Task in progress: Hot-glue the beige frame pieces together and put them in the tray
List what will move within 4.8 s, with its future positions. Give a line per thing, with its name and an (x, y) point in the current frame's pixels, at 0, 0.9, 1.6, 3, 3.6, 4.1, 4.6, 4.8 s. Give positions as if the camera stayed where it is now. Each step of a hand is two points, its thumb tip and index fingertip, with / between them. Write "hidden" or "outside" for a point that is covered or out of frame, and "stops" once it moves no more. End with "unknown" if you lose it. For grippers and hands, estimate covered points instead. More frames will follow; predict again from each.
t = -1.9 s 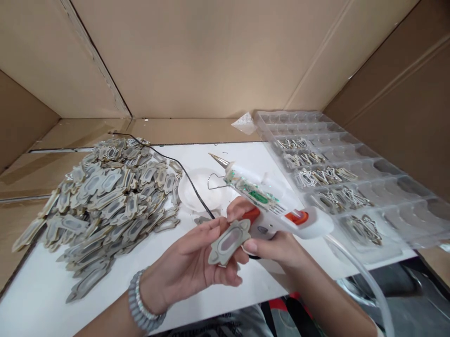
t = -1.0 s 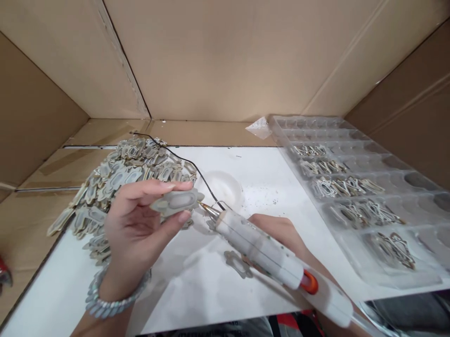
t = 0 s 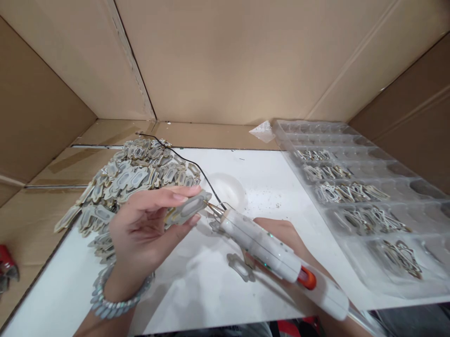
white hot glue gun: (274, 256) (271, 250) (269, 248) (298, 212) (295, 213) (293, 211) (296, 215) (291, 224)
grey-beige frame piece: (190, 208) (196, 207) (196, 205) (122, 179) (119, 220) hidden hidden hidden
grey-beige frame piece: (217, 227) (217, 227) (217, 227) (217, 227) (217, 227) (217, 227) (223, 234) (198, 205)
left hand: (197, 217)/(183, 205) (200, 217)/(192, 208) (198, 214)/(194, 205) (137, 188)/(96, 169) (130, 221)/(108, 206) (205, 236)/(210, 228) (209, 235)/(219, 228) (192, 212)/(197, 199)
right hand: (252, 245)/(262, 262) (251, 246)/(262, 259) (247, 244)/(263, 256) (261, 218)/(270, 226) (257, 221)/(276, 237) (258, 217)/(266, 226) (258, 221)/(265, 227) (255, 227)/(263, 234)

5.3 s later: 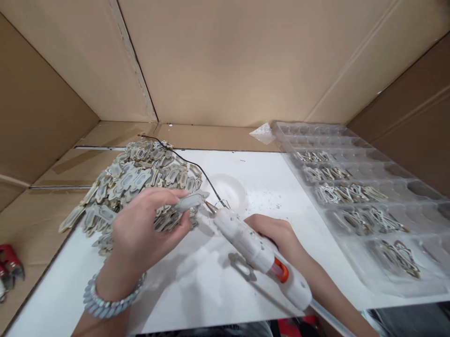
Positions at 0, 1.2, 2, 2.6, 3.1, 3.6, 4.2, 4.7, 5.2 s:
white hot glue gun: (257, 251) (252, 246) (251, 245) (251, 246) (254, 246) (257, 243) (283, 214) (286, 217) (282, 228)
grey-beige frame piece: (190, 201) (192, 204) (192, 203) (191, 203) (192, 202) (190, 202) (240, 235) (246, 251) (245, 264)
left hand: (190, 209)/(183, 205) (189, 211)/(171, 227) (189, 210)/(171, 230) (188, 211)/(172, 228) (190, 210)/(170, 224) (187, 209)/(159, 233) (227, 245)/(206, 238) (240, 233)/(257, 240) (238, 250)/(260, 236)
right hand: (248, 246)/(243, 247) (251, 245)/(254, 250) (251, 247)/(263, 251) (250, 248)/(266, 252) (251, 248)/(265, 253) (254, 244)/(267, 251) (246, 244)/(239, 224) (261, 262)/(244, 238) (249, 279)/(245, 261)

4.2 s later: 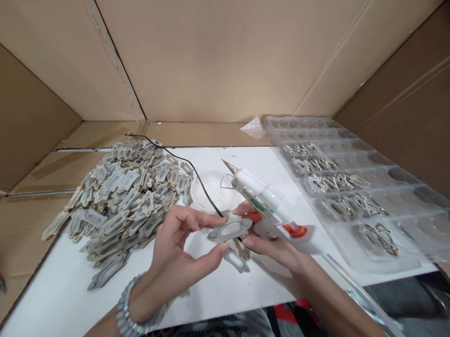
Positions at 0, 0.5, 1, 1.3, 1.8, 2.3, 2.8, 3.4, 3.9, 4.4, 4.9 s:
white hot glue gun: (271, 206) (272, 209) (269, 220) (278, 209) (256, 247) (252, 246) (252, 244) (251, 241) (252, 238) (259, 225) (268, 216)
grey-beige frame piece: (230, 229) (235, 245) (234, 257) (222, 239) (171, 206) (172, 210) (173, 210) (172, 211) (168, 209) (169, 212) (117, 223)
left hand: (218, 240)/(195, 235) (228, 228)/(246, 233) (226, 244)/(248, 229) (216, 244)/(221, 215) (180, 215)/(163, 196) (181, 218)/(162, 203) (183, 218)/(162, 207) (183, 218)/(160, 208) (178, 216)/(153, 206) (177, 218)/(153, 201) (126, 219)/(112, 212)
right hand: (236, 238)/(230, 220) (248, 254)/(233, 233) (237, 272)/(236, 254) (240, 234)/(238, 226) (237, 247)/(254, 258) (236, 247)/(255, 254) (237, 249)/(257, 253) (240, 250)/(257, 253) (239, 248)/(257, 250) (236, 233)/(255, 239) (235, 224)/(258, 231)

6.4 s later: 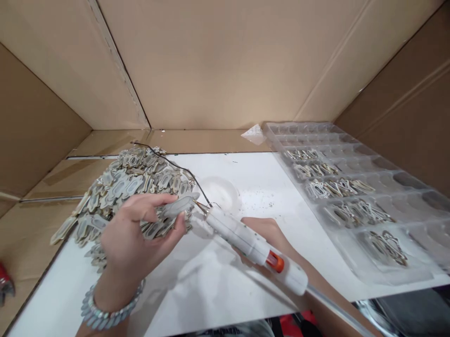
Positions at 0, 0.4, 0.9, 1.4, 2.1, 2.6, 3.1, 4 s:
white hot glue gun: (252, 245) (247, 243) (245, 241) (244, 239) (249, 233) (265, 217) (272, 221) hidden
grey-beige frame piece: (180, 206) (179, 208) (179, 208) (179, 208) (177, 209) (229, 236) (239, 254) (167, 219)
left hand: (181, 210)/(151, 236) (179, 211)/(146, 242) (180, 211)/(153, 243) (179, 209)/(159, 234) (179, 217)/(145, 237) (224, 246)/(196, 242) (221, 231)/(246, 246) (183, 227)/(170, 207)
right hand: (243, 248)/(257, 256) (241, 246)/(256, 252) (240, 247)/(254, 251) (241, 247)/(253, 251) (236, 239)/(252, 247) (232, 246)/(225, 232) (253, 260)/(238, 249) unknown

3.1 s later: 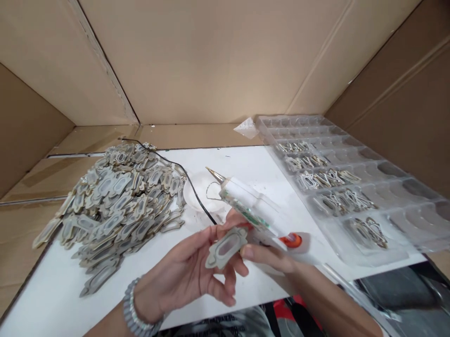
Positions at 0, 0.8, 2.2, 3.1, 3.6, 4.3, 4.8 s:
white hot glue gun: (260, 213) hidden (241, 250) (244, 241) (262, 218) stops
grey-beige frame piece: (226, 248) (153, 217) (159, 226) (153, 227) (125, 222) hidden hidden
left hand: (211, 226)/(236, 239) (171, 224)/(157, 205) (176, 223)/(159, 216) (172, 227)/(153, 218) (144, 219)/(130, 212) (154, 243)/(152, 233) (224, 247)/(233, 249)

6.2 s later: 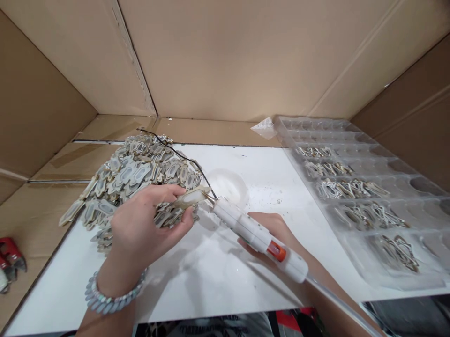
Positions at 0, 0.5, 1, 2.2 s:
white hot glue gun: (256, 235) (253, 235) (254, 235) (272, 215)
golden-beige frame piece: (191, 198) (191, 199) (191, 199) (200, 206)
left hand: (185, 201)/(176, 202) (189, 209)/(173, 220) (191, 207)/(168, 223) (193, 218)/(160, 218)
right hand: (244, 238)/(262, 244) (242, 239)/(263, 245) (241, 239)/(264, 246) (244, 223)/(257, 230)

